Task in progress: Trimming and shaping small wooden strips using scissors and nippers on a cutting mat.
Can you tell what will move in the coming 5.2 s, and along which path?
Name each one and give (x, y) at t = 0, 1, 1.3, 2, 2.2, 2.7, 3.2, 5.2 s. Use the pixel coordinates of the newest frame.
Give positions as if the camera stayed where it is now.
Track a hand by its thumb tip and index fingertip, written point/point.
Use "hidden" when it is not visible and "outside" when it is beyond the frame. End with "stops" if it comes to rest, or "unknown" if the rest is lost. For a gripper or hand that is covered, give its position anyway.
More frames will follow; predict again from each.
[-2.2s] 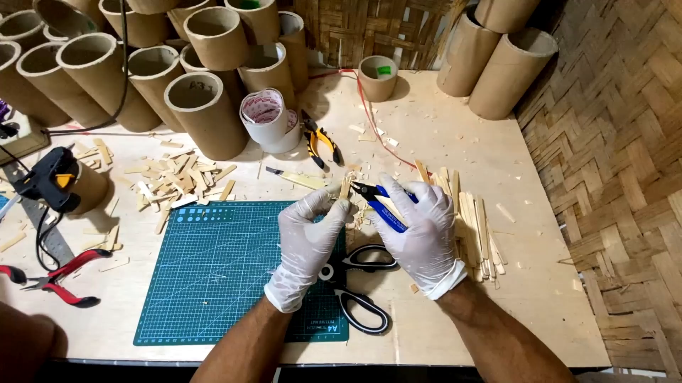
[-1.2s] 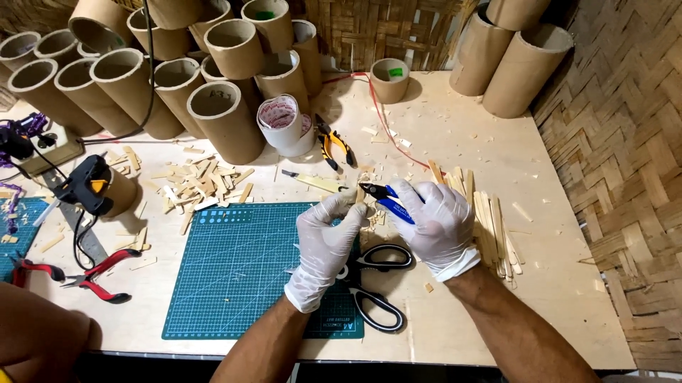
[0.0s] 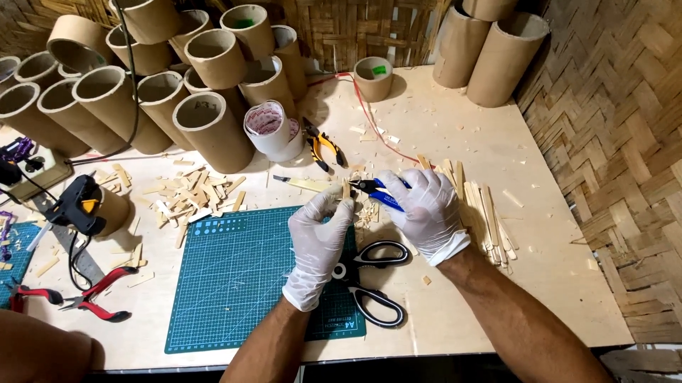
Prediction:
blue-handled nippers: (377, 190) (376, 191) (390, 186) (388, 200) (387, 196) (381, 192) (383, 188) (374, 191)
small wooden strip: (346, 190) (350, 191) (347, 187) (209, 161) (142, 178) outside (86, 233) (150, 218)
left hand: (354, 201)/(349, 187) (355, 204)/(351, 188) (353, 198)/(348, 184) (217, 173)/(209, 157) (157, 183)/(149, 177) outside (90, 246)/(83, 242) (166, 224)/(153, 214)
right hand: (380, 195)/(380, 172) (382, 192)/(381, 170) (379, 188)/(382, 172) (380, 213)/(389, 188) (378, 211)/(385, 178) (375, 209)/(384, 182) (382, 204)/(372, 191) (368, 203)/(370, 178)

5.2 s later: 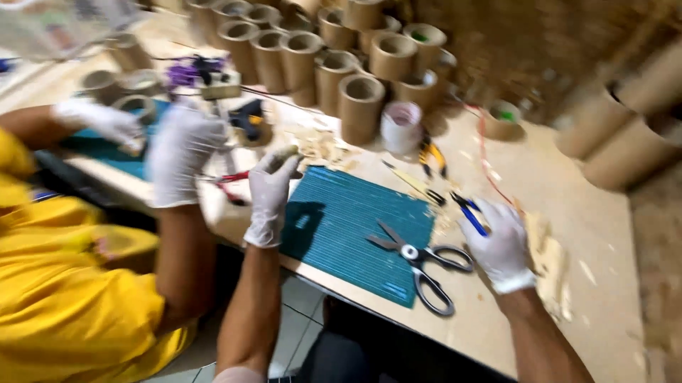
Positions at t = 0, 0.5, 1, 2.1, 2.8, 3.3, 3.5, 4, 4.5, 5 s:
blue-handled nippers: (468, 211) (512, 194) (512, 195) (534, 193) (519, 180) (506, 169) (484, 171) (460, 199) (473, 179) (465, 184)
small wooden strip: hidden hidden hidden (418, 154) (461, 205) (454, 197) (442, 183) (420, 163) (440, 178) (441, 184)
left hand: (299, 162)/(292, 151) (342, 178)/(342, 164) (330, 150)/(329, 150) (411, 164)/(415, 152) (461, 215)/(466, 201) (463, 206)/(456, 196) (451, 189)/(446, 186) (426, 168)/(422, 166) (448, 179)/(444, 181) (445, 181)/(439, 187)
right hand: (458, 218)/(471, 198) (483, 206)/(488, 196) (502, 199)/(482, 202) (508, 205)/(484, 191) (462, 219)/(473, 212) (477, 209)/(471, 213) (464, 214)/(456, 219) (447, 235)/(460, 215) (459, 217)/(448, 204) (457, 220)/(452, 213)

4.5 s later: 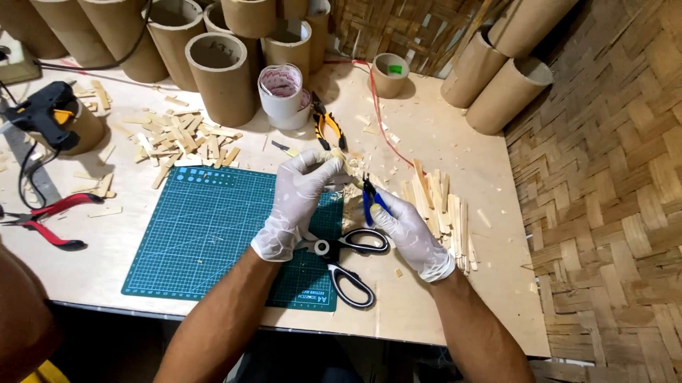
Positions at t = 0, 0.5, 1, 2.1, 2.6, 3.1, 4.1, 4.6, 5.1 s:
black-and-white scissors: (330, 250) (330, 250) (330, 250) (368, 196) (358, 190) (353, 197) (357, 202) (363, 197) (355, 196)
small wooden strip: (339, 156) (341, 163) (313, 141) (312, 137) (321, 145) (323, 150) (328, 152) stops
left hand: (348, 157)/(343, 159) (345, 159)/(339, 166) (320, 144)/(314, 142) (309, 131)/(309, 141) (324, 142)/(321, 155) (329, 147)/(327, 159) (343, 149)/(338, 161) (335, 148)/(331, 159) (335, 152)/(333, 160)
right hand: (366, 201)/(352, 185) (364, 200)/(358, 192) (358, 230)/(367, 209) (367, 245)/(362, 211) (360, 233)/(346, 200) (355, 244)/(341, 207) (342, 233)/(353, 194) (352, 231)/(353, 203) (348, 233)/(344, 208)

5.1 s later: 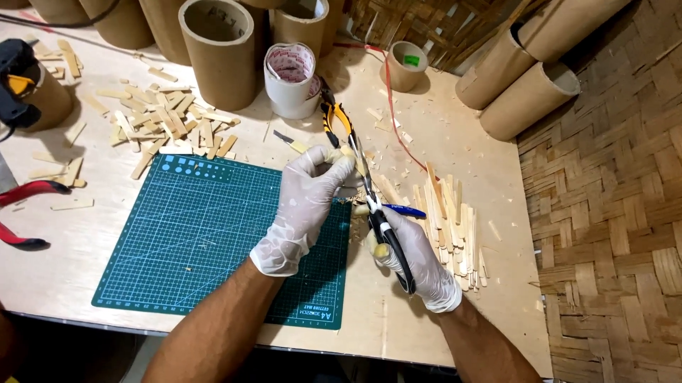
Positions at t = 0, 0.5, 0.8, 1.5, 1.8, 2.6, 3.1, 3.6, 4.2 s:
black-and-white scissors: (376, 210) (374, 211) (375, 211) (374, 211) (373, 212) (371, 212) (377, 219) (380, 225) (379, 227)
small wooden strip: (351, 155) (348, 154) (349, 155) (352, 159) (351, 162) (348, 162) (337, 153) (328, 146) (340, 147)
left hand: (356, 156)/(351, 165) (355, 154)/(352, 165) (356, 156)/(352, 167) (360, 162)/(356, 172) (358, 166)/(354, 175) (356, 166)/(352, 174) (335, 148)/(330, 154) (330, 142)/(321, 146) (339, 147)/(339, 140)
right hand: (369, 252)/(358, 218) (369, 257)/(359, 212) (366, 255)/(358, 215) (363, 258)/(358, 220) (359, 249)/(356, 220) (360, 240)/(359, 221) (381, 259)/(359, 245) (401, 267)/(355, 240) (398, 271)/(351, 240)

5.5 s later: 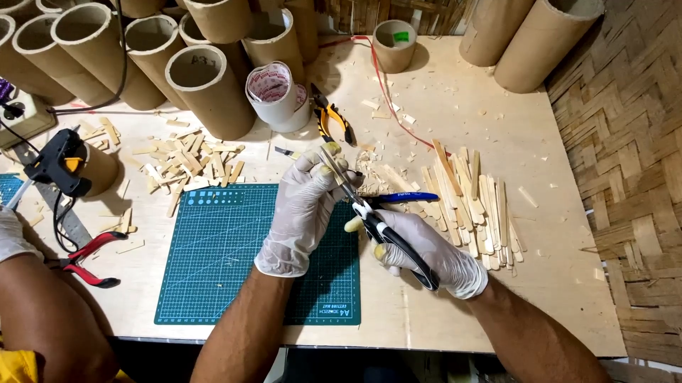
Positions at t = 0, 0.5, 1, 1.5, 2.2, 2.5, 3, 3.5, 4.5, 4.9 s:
black-and-white scissors: (365, 214) (369, 212) (368, 211) (368, 211) (368, 211) (367, 212) (369, 212) (367, 212) (366, 216) (373, 242)
small wooden strip: (330, 162) (337, 162) (338, 161) (339, 162) (340, 161) (340, 162) (341, 162) (342, 162) (331, 161) (299, 151)
left hand: (332, 166)/(333, 149) (346, 173)/(347, 155) (344, 174)/(349, 158) (347, 175)/(351, 166) (347, 174)/(348, 167) (348, 174)/(349, 168) (349, 176)/(351, 171) (350, 174)/(353, 172) (335, 169)/(344, 157) (297, 151)/(302, 135)
right hand: (366, 254)/(358, 235) (364, 247)/(362, 236) (365, 250)/(360, 235) (364, 248)/(363, 234) (363, 247)/(361, 229) (364, 250)/(360, 231) (362, 247)/(364, 233) (354, 240)/(353, 221) (368, 254)/(356, 236) (391, 286)/(369, 261)

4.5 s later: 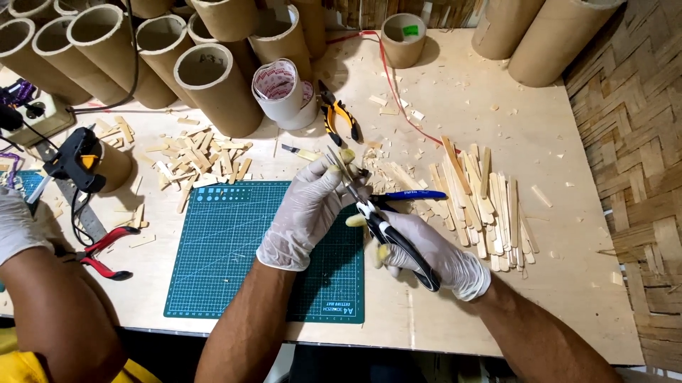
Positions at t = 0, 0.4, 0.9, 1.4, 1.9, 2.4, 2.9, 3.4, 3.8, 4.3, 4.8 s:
black-and-white scissors: (370, 215) (376, 240) (453, 189) (433, 206) (396, 210) (424, 182) (453, 163) (428, 174) (413, 180) (412, 175) (382, 207)
small wooden strip: (336, 159) (304, 149) (379, 193) (389, 198) (384, 201) (391, 191) (406, 200) (389, 201) (395, 190) (363, 173) (339, 159)
left hand: (340, 167)/(349, 154) (301, 148)/(307, 133) (379, 186)/(369, 183) (393, 199)/(379, 203) (401, 206)/(385, 205) (396, 200)/(386, 200) (418, 223)/(404, 203) (395, 199)/(386, 188) (401, 195)/(394, 194) (367, 171)/(363, 177) (342, 159)/(336, 160)
right hand: (371, 253)/(361, 235) (393, 286)/(373, 260) (402, 197)/(417, 178) (398, 195)/(421, 182) (395, 204)/(406, 186) (409, 191)/(424, 166) (411, 185)/(430, 160) (391, 209)/(403, 179) (388, 207)/(400, 175) (391, 204)/(402, 183) (369, 241)/(365, 217)

